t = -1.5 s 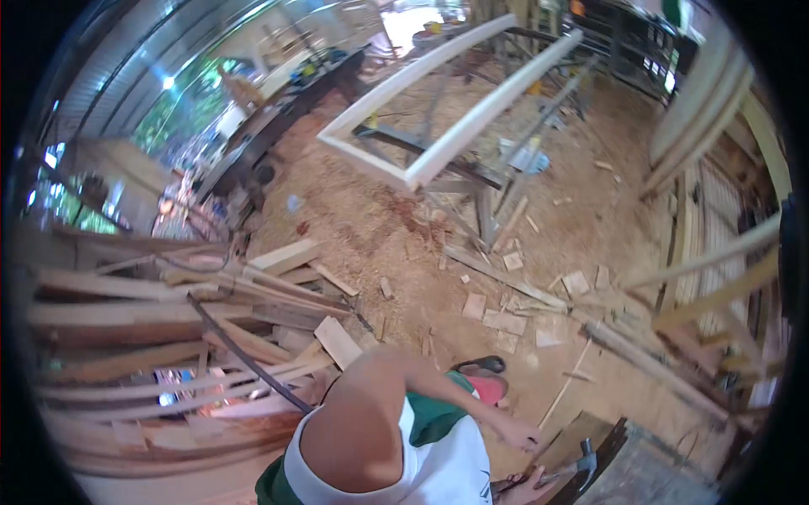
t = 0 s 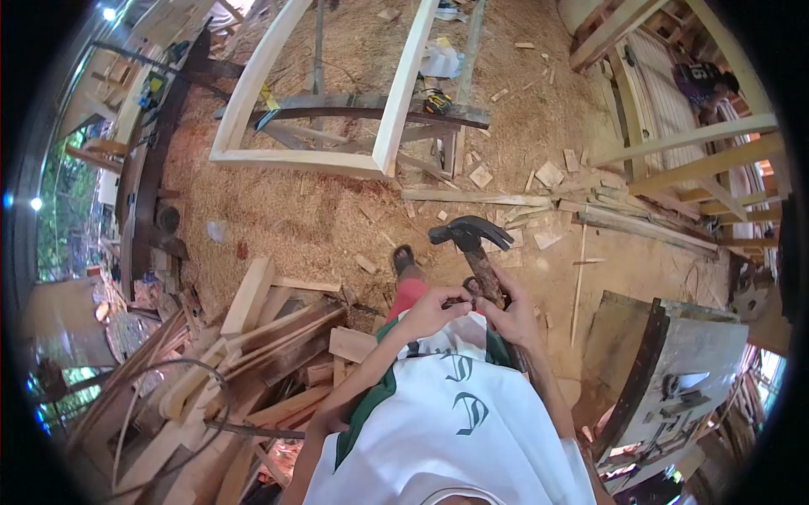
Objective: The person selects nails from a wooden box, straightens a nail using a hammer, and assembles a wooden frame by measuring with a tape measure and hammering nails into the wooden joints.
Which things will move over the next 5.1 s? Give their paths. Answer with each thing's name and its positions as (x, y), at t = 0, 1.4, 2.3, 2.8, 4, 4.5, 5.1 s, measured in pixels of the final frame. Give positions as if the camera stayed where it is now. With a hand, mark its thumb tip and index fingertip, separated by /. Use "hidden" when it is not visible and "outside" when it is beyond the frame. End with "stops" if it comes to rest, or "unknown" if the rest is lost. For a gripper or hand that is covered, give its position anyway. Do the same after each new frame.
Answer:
claw hammer with wooden handle: (480, 265) (439, 223) (434, 196) (443, 206) (425, 213) (440, 208) (485, 233)
left hand: (468, 309)/(471, 307) (396, 164)/(400, 164) (395, 165)/(397, 165) (394, 161)/(396, 165) (314, 166)/(322, 159) stops
right hand: (479, 302)/(485, 268) (427, 220)/(448, 223) (429, 198)/(437, 199) (437, 206)/(448, 211) (415, 212)/(420, 223) (432, 206)/(430, 218) (483, 229)/(470, 236)

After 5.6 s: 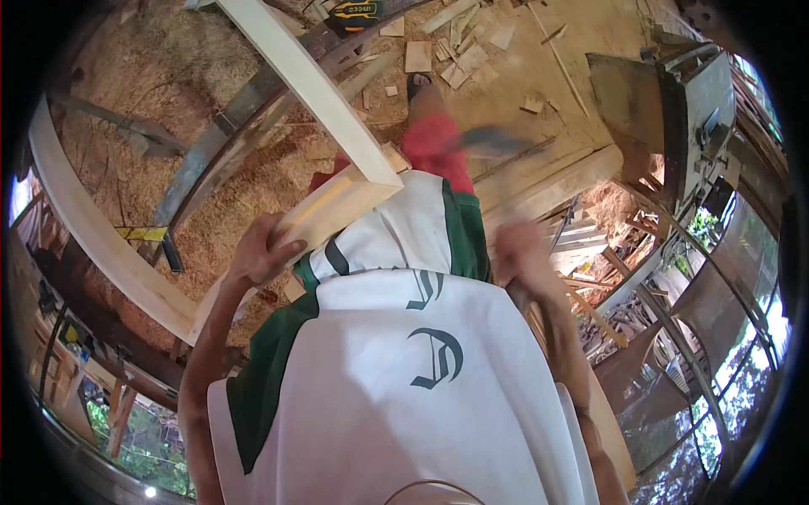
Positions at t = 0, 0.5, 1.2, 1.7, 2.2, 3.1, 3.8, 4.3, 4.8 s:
claw hammer with wooden handle: (503, 202) (470, 207) (456, 205) (482, 182) (455, 189) (528, 234) (458, 288) (460, 271) (452, 266)
small metal nail: hidden hidden hidden hidden hidden (459, 290) (438, 193) (425, 145) (417, 147)
left hand: (298, 247)/(286, 221) (296, 250)/(285, 223) (291, 250)/(281, 222) (296, 249)/(275, 227) (264, 217)/(260, 198) (453, 287)/(455, 290) (319, 198)/(338, 185) (423, 150)/(419, 149) (417, 148)/(415, 147)
right hand: (541, 203)/(537, 209) (496, 205)/(497, 216) (451, 237)/(458, 244) (486, 202)/(493, 214) (459, 218)/(463, 222) (482, 277)/(507, 243) (442, 307)/(437, 304) (450, 278)/(447, 281) (446, 270)/(441, 276)

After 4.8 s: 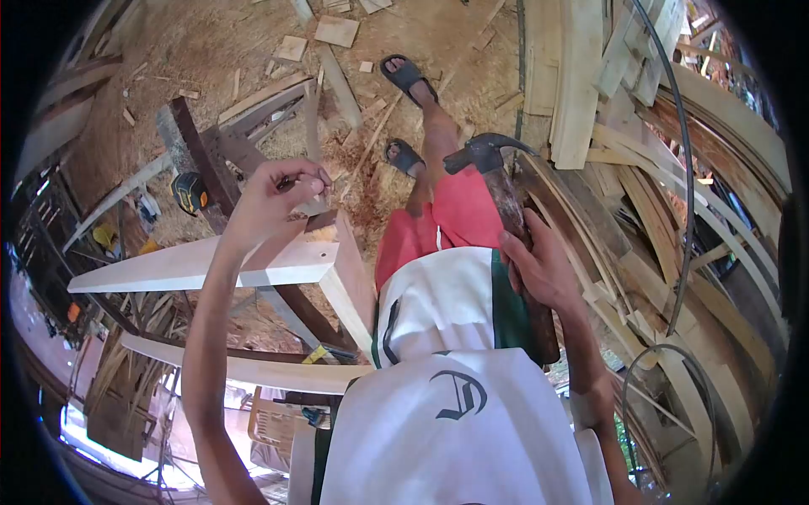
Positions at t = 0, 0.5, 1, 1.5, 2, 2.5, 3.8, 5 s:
claw hammer with wooden handle: (511, 217) (507, 254) (512, 290) (498, 323) (442, 341) (486, 365) (528, 341) (493, 316)
small metal nail: (324, 184) (342, 215) (361, 247) (363, 239) (361, 239) (344, 243) (350, 244) hidden
left hand: (322, 188)/(325, 185) (348, 253)/(350, 246) (352, 258)/(356, 253) (351, 247)/(352, 241) (351, 253)/(352, 237) (341, 277)/(338, 235) (343, 258)/(341, 240) (409, 325)/(393, 316)
right hand: (502, 234)/(508, 239) (502, 276)/(509, 276) (509, 310)/(509, 308) (491, 342)/(483, 338) (434, 352)/(425, 349) (469, 368)/(458, 369) (524, 341)/(513, 343) (486, 315)/(484, 322)

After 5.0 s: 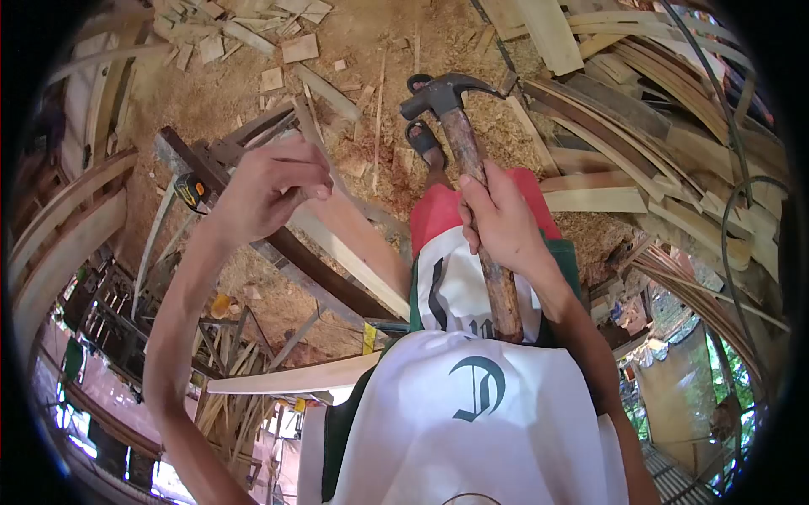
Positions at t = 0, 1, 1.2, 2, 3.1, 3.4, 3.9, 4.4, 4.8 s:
claw hammer with wooden handle: (474, 174) (436, 182) (424, 181) (397, 204) (447, 174) (421, 186) (463, 167) (370, 222) (371, 206)
left hand: (328, 183)/(317, 185) (291, 160)/(290, 165) (291, 161)/(287, 165) (289, 167)/(288, 165) (291, 170)/(298, 160) (294, 165)/(300, 159) (272, 211)/(247, 175) (275, 213)/(261, 186) (268, 209)/(257, 179)
right hand: (462, 174)/(470, 188) (428, 202)/(442, 200) (419, 203)/(434, 198) (392, 203)/(400, 213) (437, 178)/(441, 194) (409, 198)/(417, 214) (453, 157)/(446, 175) (378, 216)/(381, 229) (358, 220)/(364, 228)

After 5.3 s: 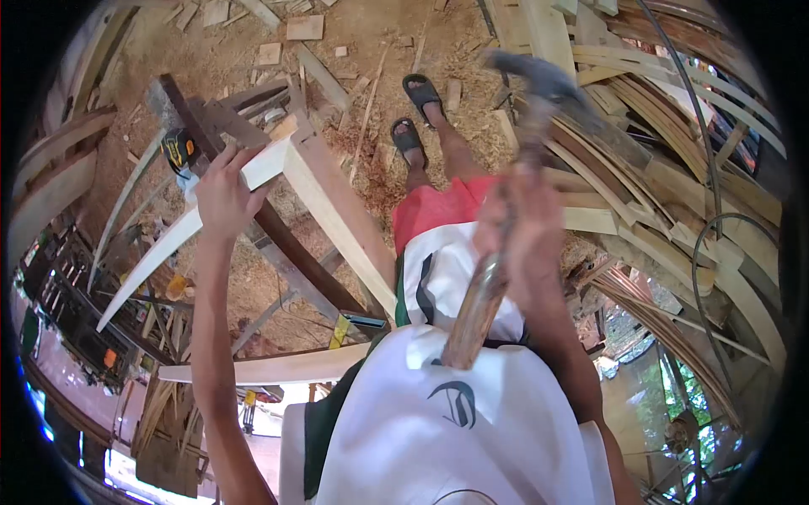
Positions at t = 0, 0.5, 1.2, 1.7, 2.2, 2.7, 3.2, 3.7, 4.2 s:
claw hammer with wooden handle: (518, 189) (442, 200) (403, 219) (409, 218) (405, 228) (405, 269) (336, 284) (358, 160) (481, 96)
small metal nail: hidden hidden hidden hidden hidden hidden hidden (339, 229) (307, 109)
left hand: (268, 182)/(259, 152) (266, 183)/(258, 151) (268, 178)/(253, 158) (266, 183)/(255, 157) (247, 198)/(204, 179) (355, 310)/(372, 310) (307, 304)/(316, 276) (347, 242)/(344, 227) (304, 108)/(305, 102)
right hand: (522, 161)/(495, 182) (408, 181)/(395, 199) (389, 190)/(386, 214) (380, 198)/(377, 221) (399, 226)/(411, 244) (388, 266)/(404, 255) (337, 308)/(343, 274) (345, 227)/(351, 179) (454, 123)/(467, 108)

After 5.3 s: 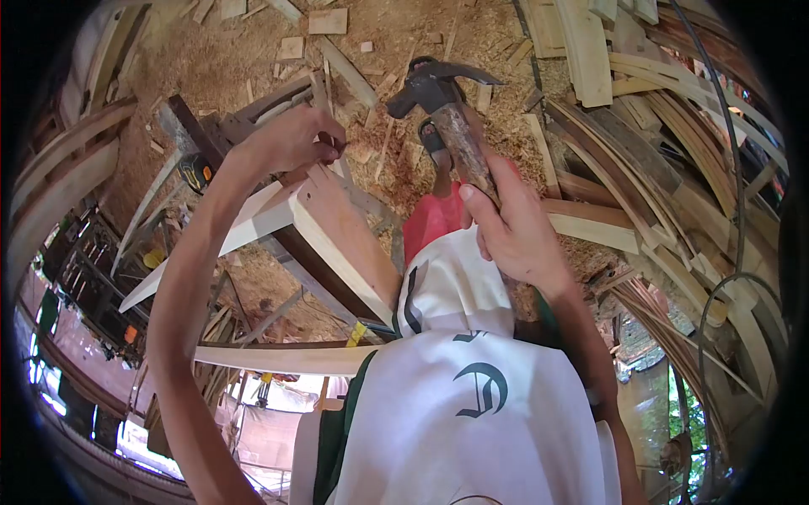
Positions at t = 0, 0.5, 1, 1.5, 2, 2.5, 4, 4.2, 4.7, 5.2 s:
claw hammer with wooden handle: (470, 164) (466, 177) (477, 187) (401, 221) (459, 204) (408, 226) (398, 221) (370, 218) (486, 170) (568, 167)
left hand: (327, 159)/(331, 148) (331, 159)/(334, 152) (279, 197)/(264, 154) (301, 231)/(271, 183) (300, 230)/(271, 181) (298, 232)/(269, 182) (299, 229)/(268, 181) (298, 233)/(268, 183) (215, 206)/(199, 181) (430, 360)/(433, 341)
right hand: (464, 194)/(479, 187) (444, 181)/(448, 197) (459, 172)/(457, 185) (389, 220)/(394, 232) (442, 191)/(440, 209) (389, 219)/(392, 230) (379, 217)/(383, 233) (351, 240)/(363, 249) (475, 147)/(472, 159) (556, 138)/(556, 143)

